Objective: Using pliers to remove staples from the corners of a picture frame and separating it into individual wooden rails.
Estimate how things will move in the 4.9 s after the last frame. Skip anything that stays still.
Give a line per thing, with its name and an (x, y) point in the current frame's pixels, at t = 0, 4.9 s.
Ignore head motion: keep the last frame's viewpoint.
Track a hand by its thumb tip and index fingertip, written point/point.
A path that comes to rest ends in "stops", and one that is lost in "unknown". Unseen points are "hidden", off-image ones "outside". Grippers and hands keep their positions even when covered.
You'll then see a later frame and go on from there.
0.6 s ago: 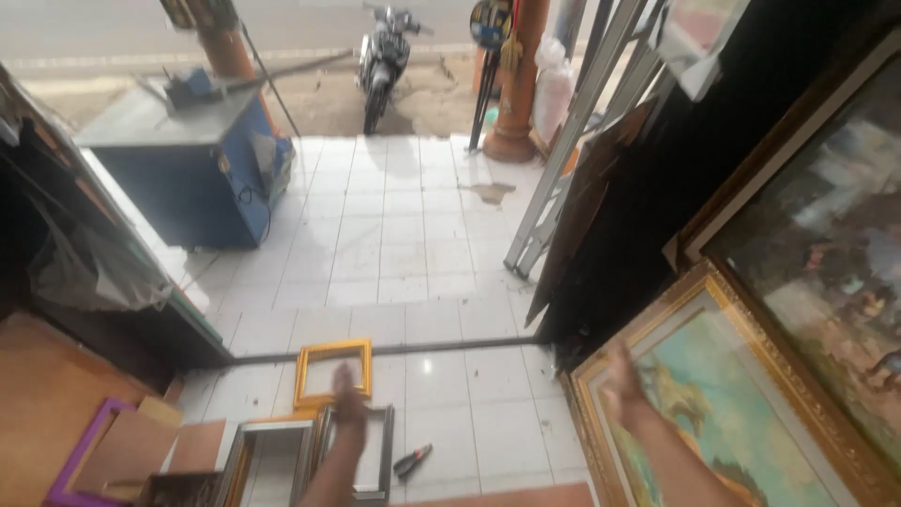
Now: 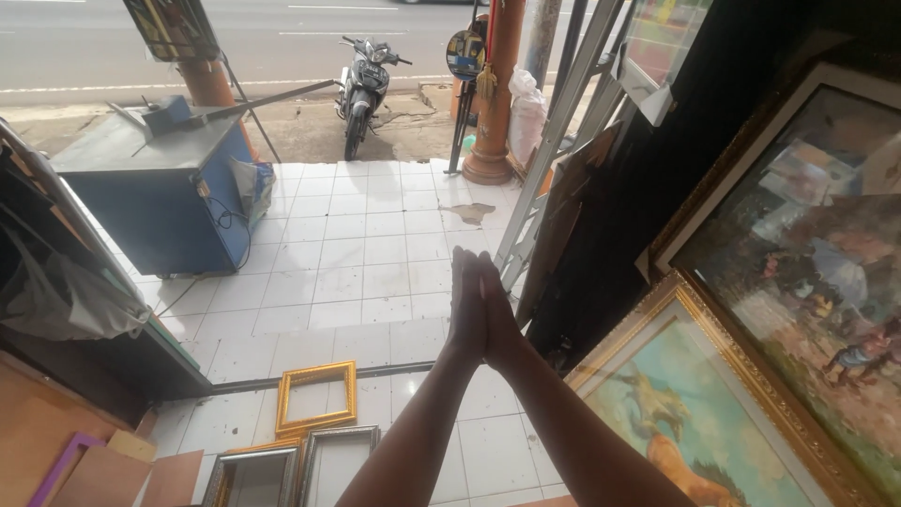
left hand: (472, 254)/(460, 248) outside

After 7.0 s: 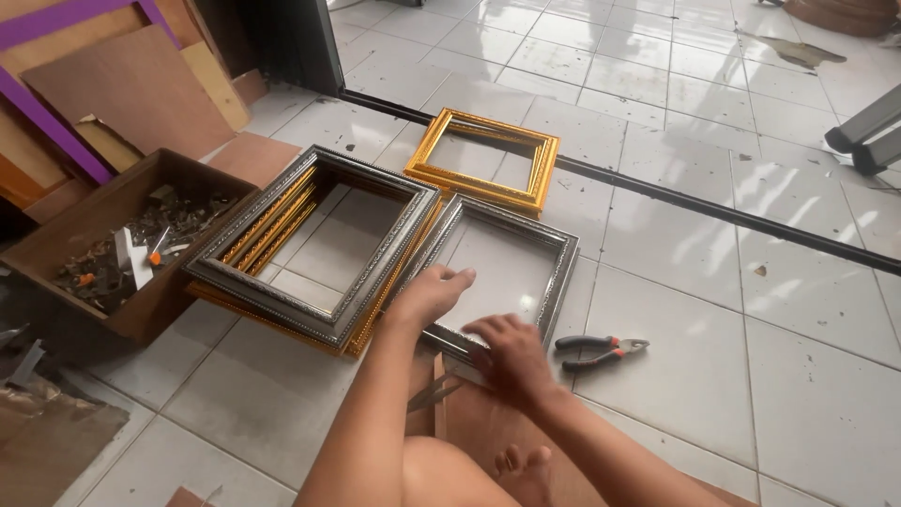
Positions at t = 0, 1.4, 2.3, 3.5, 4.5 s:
pliers with black and orange handles: (605, 349) (605, 349) (803, 421) (733, 403) (713, 415)
small silver picture frame with beige back: (496, 279) (526, 247) (618, 312) (616, 316) (626, 312)
left hand: (478, 271)/(456, 278) (545, 321)/(551, 310) (541, 305)/(565, 311) (565, 326)/(543, 326) (593, 381)/(567, 373)
right hand: (464, 360)/(463, 340) (526, 389)/(520, 382) (799, 421)/(779, 431) (702, 429)/(724, 433) (697, 419)/(679, 426)

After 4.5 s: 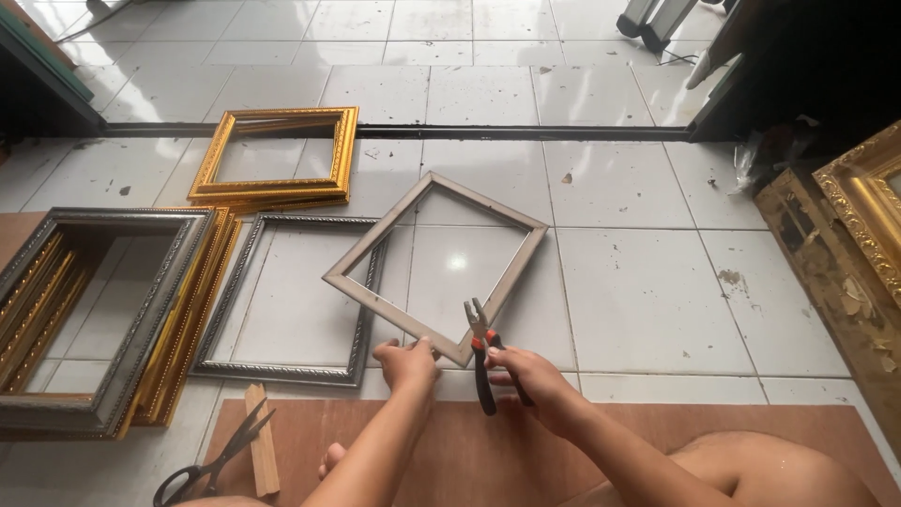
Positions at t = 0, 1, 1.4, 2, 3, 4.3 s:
pliers with black and orange handles: (486, 348) (505, 319) (507, 323) (509, 308) (512, 313) (498, 336)
small silver picture frame with beige back: (439, 265) (441, 265) (443, 266) (447, 260) (459, 261) (459, 261)
left hand: (421, 344)/(401, 345) (424, 327)/(416, 327) (426, 326)/(419, 326) (407, 305)/(408, 311) (455, 325)/(430, 323) (439, 329)/(427, 329)
right hand: (491, 351)/(482, 362) (531, 311)/(501, 334) (520, 310)/(496, 335) (499, 318)/(510, 318) (503, 326)/(505, 326) (508, 321)/(502, 337)

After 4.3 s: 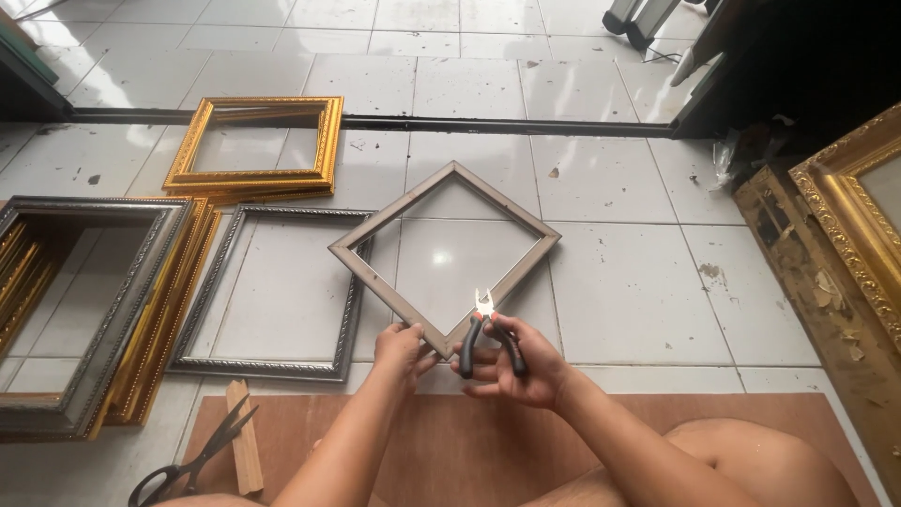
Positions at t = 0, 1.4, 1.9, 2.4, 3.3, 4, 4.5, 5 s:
pliers with black and orange handles: (487, 328) (491, 316) (520, 312) (513, 301) (504, 336) (503, 316) (504, 329) (494, 346)
small silver picture frame with beige back: (446, 253) (458, 252) (438, 241) (418, 237) (449, 265) (458, 259) stops
left hand: (426, 322)/(413, 322) (438, 317)/(434, 313) (374, 276)/(365, 283) (335, 280)/(329, 277) (420, 300)/(408, 292) (501, 348)/(495, 368) (463, 314)/(452, 326) (457, 331)/(459, 320)
right hand: (495, 314)/(490, 330) (491, 317)/(490, 354) (503, 319)/(505, 334) (494, 314)/(496, 308) (491, 324)/(487, 352) (499, 324)/(497, 329) (507, 332)/(501, 325) (496, 350)/(485, 342)

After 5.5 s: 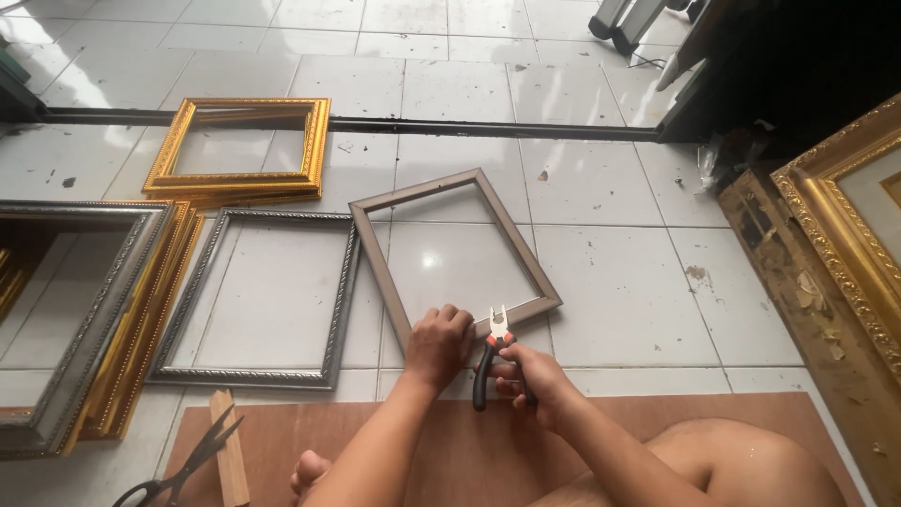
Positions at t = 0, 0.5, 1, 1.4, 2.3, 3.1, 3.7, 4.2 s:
pliers with black and orange handles: (498, 349) (480, 360) (478, 355) (483, 347) (475, 343) (560, 323) (521, 335) (510, 324)
small silver picture frame with beige back: (452, 259) (444, 270) (453, 267) (457, 263) (462, 263) (483, 265) (470, 263) (472, 263)
left hand: (469, 323)/(460, 330) (415, 303)/(396, 298) (403, 326)/(387, 328) (410, 321)/(406, 324) (416, 313)/(399, 310) (419, 279)/(415, 289) (475, 320)/(465, 324) (486, 346)/(485, 350)
right hand: (505, 353)/(495, 350) (480, 364)/(469, 352) (479, 351)/(456, 357) (493, 342)/(459, 349) (474, 349)/(484, 362) (529, 311)/(539, 322) (507, 329)/(506, 337) (500, 322)/(495, 333)

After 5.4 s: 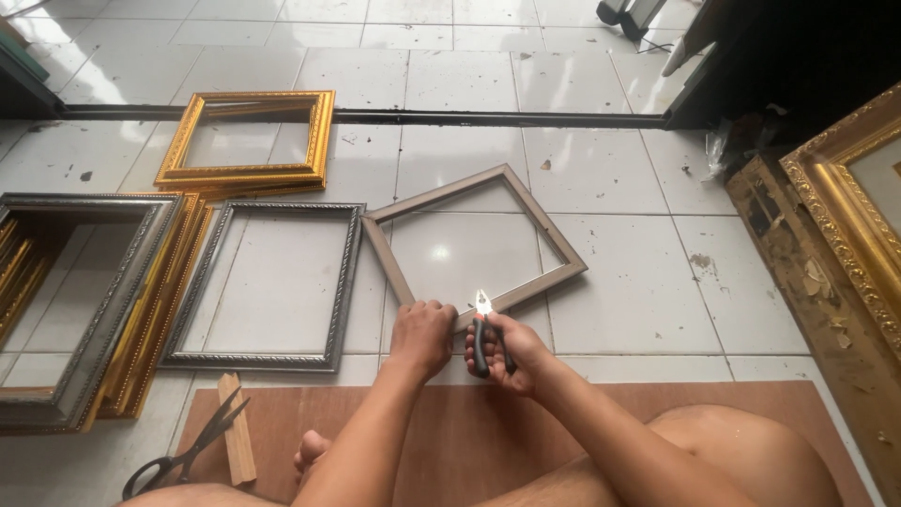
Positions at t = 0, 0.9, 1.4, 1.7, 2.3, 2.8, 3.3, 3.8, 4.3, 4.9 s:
pliers with black and orange handles: (486, 325) (502, 312) (507, 310) (529, 310) (507, 320) (514, 321) (501, 329) (498, 327) (502, 330) (511, 323)
small silver picture frame with beige back: (472, 249) (488, 251) (492, 250) (490, 248) (470, 238) (466, 235) (471, 240) (478, 245) stops
left hand: (445, 330)/(449, 323) (471, 306)/(467, 308) (486, 334)/(492, 330) (485, 312)/(495, 308) (416, 292)/(435, 280) (483, 313)/(432, 310) (432, 294)/(404, 270) (436, 289)/(410, 273) (440, 291)/(414, 275) (431, 298)/(405, 270)
right hand: (492, 315)/(467, 330) (491, 314)/(491, 321) (497, 309)/(492, 324) (522, 326)/(514, 301) (510, 334)/(487, 316) (514, 336)/(496, 318) (503, 326)/(478, 323) (499, 314)/(473, 325) (496, 315)/(481, 329) (495, 313)/(500, 334)

